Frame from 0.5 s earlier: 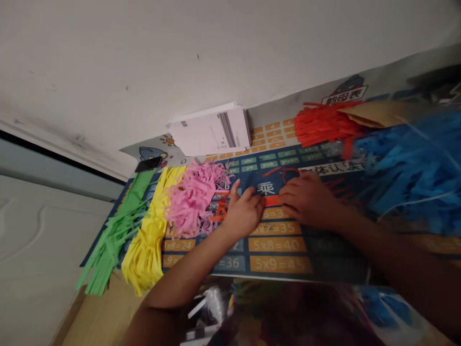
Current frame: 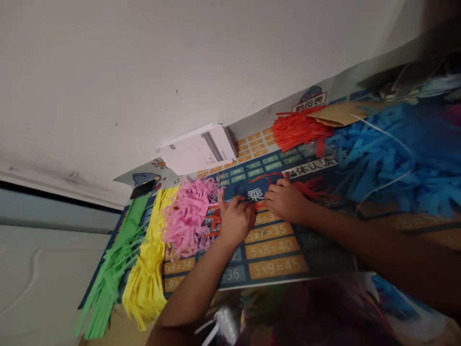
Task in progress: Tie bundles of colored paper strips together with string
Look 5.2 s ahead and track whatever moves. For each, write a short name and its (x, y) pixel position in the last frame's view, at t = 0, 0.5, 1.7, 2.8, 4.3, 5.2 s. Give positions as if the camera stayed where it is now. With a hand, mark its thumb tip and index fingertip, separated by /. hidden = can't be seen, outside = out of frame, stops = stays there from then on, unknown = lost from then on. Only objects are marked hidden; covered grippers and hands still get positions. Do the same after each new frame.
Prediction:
orange fringed paper bundle: (260, 205) (264, 206) (262, 207) (265, 206) (260, 280) (262, 279)
left hand: (255, 211)/(258, 211) (251, 212)/(251, 214) (259, 210)/(262, 210) (262, 211)/(265, 210) (252, 246)/(260, 249) (261, 244)/(266, 244)
right hand: (268, 205)/(269, 207) (277, 201)/(280, 204) (268, 206)/(269, 206) (268, 203)/(272, 208) (299, 174)/(297, 174) (279, 216)/(277, 215)

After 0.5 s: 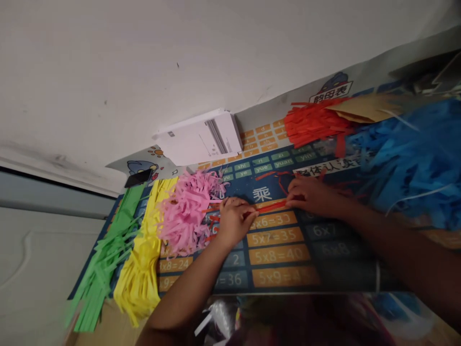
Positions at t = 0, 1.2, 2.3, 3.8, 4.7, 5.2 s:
orange fringed paper bundle: (271, 206) (269, 208) (272, 207) (271, 301) (271, 294) (279, 284)
left hand: (256, 211)/(256, 214) (265, 211)/(268, 211) (269, 212)/(271, 211) (265, 261)/(271, 262) (272, 255)/(276, 254) (285, 258)/(291, 260)
right hand: (285, 202)/(288, 205) (276, 207)/(276, 207) (275, 204)/(279, 208) (316, 175)/(312, 174) (292, 222)/(289, 219) (299, 259)/(295, 256)

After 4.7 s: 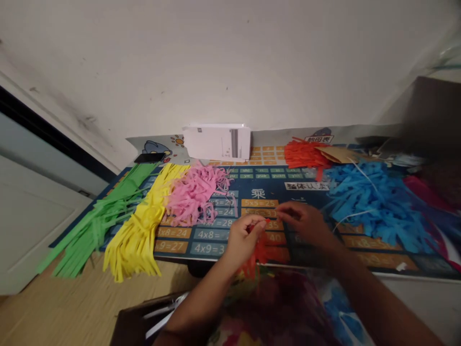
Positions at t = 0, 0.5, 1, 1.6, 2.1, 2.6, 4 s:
orange fringed paper bundle: (258, 249) (264, 245) (273, 254) (273, 250) (280, 244) (271, 242) (263, 262)
white string: (346, 218) (346, 218) (346, 218) (346, 218) (346, 218) (346, 218) (326, 224)
left hand: (264, 222)/(266, 225) (272, 227)/(275, 231) (279, 235)/(280, 234) (286, 240)/(286, 238) (282, 237)/(287, 238) (283, 236)/(283, 240) (268, 226)/(263, 226)
right hand: (280, 209)/(278, 209) (281, 230)/(278, 230) (282, 234)/(282, 234) (287, 237)/(285, 234) (293, 237)/(290, 234) (308, 216)/(304, 215) (288, 228)/(283, 229)

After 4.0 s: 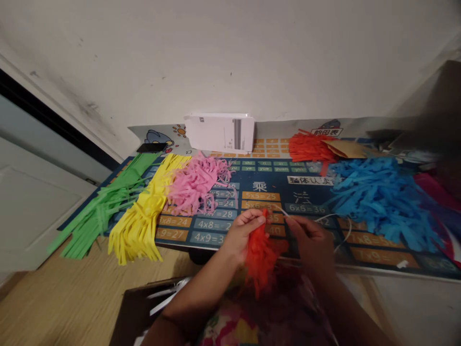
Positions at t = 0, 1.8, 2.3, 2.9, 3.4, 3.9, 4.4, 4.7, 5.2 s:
orange fringed paper bundle: (260, 252) (254, 248) (265, 266) hidden hidden hidden (253, 268) stops
blue fringed paper bundle: hidden hidden hidden hidden hidden hidden (408, 165) (412, 170) (416, 176)
white string: (328, 217) hidden (351, 218) (345, 212) stops
left hand: (267, 217)/(262, 217) (268, 252)/(270, 251) (274, 278)/(285, 277) (280, 287)/(294, 284) (294, 279)/(304, 280) (314, 287)/(322, 293) (327, 222)/(333, 224) (391, 171)/(385, 173) (429, 167)/(393, 174)

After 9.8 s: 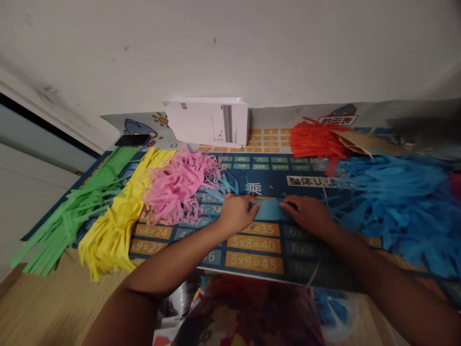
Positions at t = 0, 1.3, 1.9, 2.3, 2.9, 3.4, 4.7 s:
left hand: (259, 204)/(255, 205) (263, 205)/(267, 202) (257, 213)/(262, 207) (261, 210)/(261, 207) (256, 201)/(251, 206) (257, 201)/(260, 202) (253, 199)/(251, 201)
right hand: (282, 202)/(283, 205) (284, 201)/(291, 199) (288, 213)/(278, 205) (283, 205)/(279, 206) (281, 199)/(285, 202) (282, 197)/(282, 193) (284, 198)/(288, 202)

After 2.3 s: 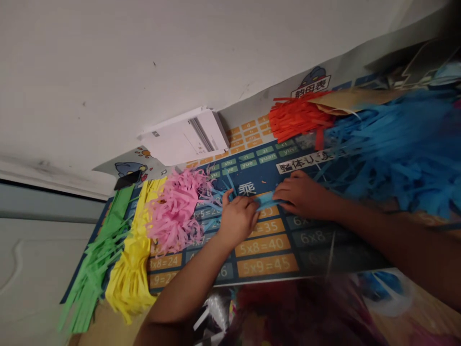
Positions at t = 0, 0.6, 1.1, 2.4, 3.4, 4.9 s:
blue fringed paper bundle: (265, 200) (266, 200) (267, 198) (265, 200) (263, 198) (259, 226)
left hand: (258, 211)/(259, 207) (252, 203)/(250, 209) (252, 204)/(256, 203) (249, 202)/(248, 204) (258, 203)/(259, 203) (248, 234)/(254, 230)
right hand: (280, 199)/(277, 201) (277, 192)/(283, 193) (277, 190)/(276, 186) (280, 190)/(286, 193) (273, 195)/(272, 201) (252, 222)/(263, 227)

